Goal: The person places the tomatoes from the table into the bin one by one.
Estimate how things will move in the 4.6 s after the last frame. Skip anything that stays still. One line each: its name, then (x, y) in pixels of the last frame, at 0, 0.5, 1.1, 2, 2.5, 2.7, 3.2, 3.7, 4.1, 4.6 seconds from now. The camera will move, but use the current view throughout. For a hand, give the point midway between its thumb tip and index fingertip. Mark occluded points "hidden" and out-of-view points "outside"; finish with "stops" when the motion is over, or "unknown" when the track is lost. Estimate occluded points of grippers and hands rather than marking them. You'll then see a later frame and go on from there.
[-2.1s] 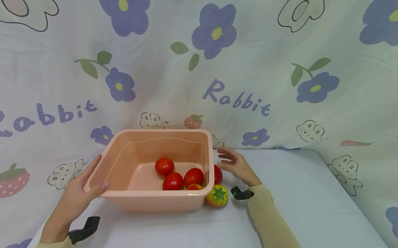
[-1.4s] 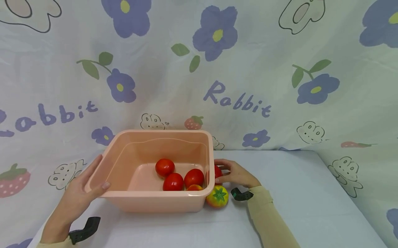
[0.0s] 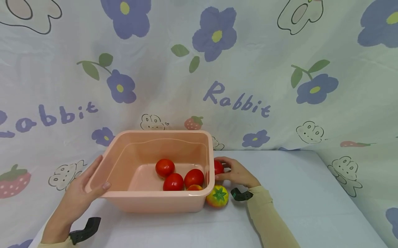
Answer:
red tomato with yellow top: (218, 169) (220, 163) (223, 156) (228, 147) (229, 145) (227, 145) (219, 149) (212, 154) (204, 159) (199, 161)
right hand: (206, 170) (210, 162) (216, 153) (223, 145) (223, 143) (222, 143) (214, 148) (206, 153) (197, 159) (192, 162)

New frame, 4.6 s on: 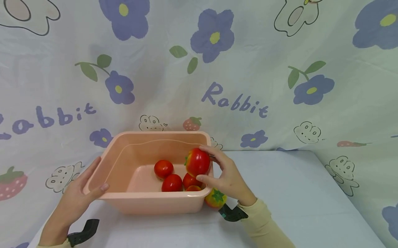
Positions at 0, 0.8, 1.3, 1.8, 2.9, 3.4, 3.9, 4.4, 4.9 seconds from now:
red tomato with yellow top: (198, 162) (185, 166) stops
yellow-red tomato with green stem: (216, 198) (216, 198) (216, 198) (216, 198) (216, 198) (216, 197) (216, 197) (219, 192) (223, 184)
right hand: (191, 162) (208, 156) (215, 163) (213, 176) (208, 192) (206, 195) (205, 199) (209, 193) (213, 185)

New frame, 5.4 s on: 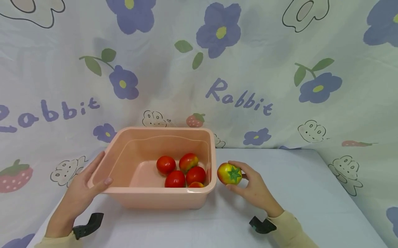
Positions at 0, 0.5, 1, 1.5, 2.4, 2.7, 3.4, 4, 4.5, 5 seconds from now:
yellow-red tomato with green stem: (229, 174) (233, 167) (232, 159) (229, 153) (208, 150) (201, 151) (191, 168) (186, 166) stops
left hand: (99, 164) (99, 164) (99, 164) (99, 163) (99, 164) (98, 164) (99, 164) (98, 164) (94, 162) (81, 148)
right hand: (220, 175) (225, 168) (224, 158) (222, 152) (199, 150) (192, 152) (189, 154) (206, 151) (228, 148) (257, 139)

